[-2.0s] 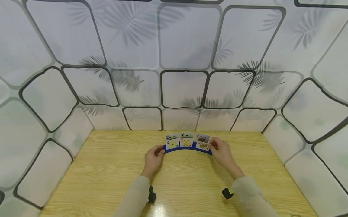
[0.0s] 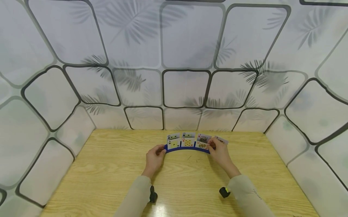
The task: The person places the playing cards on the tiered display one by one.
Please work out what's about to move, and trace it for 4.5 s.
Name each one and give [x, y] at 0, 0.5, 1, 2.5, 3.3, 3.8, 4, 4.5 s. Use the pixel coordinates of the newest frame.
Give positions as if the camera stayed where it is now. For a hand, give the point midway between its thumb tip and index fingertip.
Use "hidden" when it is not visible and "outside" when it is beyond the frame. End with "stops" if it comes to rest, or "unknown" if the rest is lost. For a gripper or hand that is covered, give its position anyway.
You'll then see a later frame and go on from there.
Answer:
right hand: [207, 145] [208, 144] [214, 145] [245, 181] [246, 187] [246, 187] [245, 186] [246, 179]

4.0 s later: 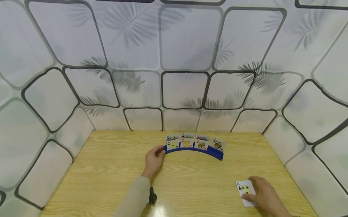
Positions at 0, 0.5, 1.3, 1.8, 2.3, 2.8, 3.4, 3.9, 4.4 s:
black spades number playing card: [247, 193] [246, 191] [232, 172] [224, 162] [222, 156] [219, 151] [217, 150] stops
right hand: [244, 187] [245, 180] [235, 164] [229, 157] [227, 152] [225, 150] [222, 149] stops

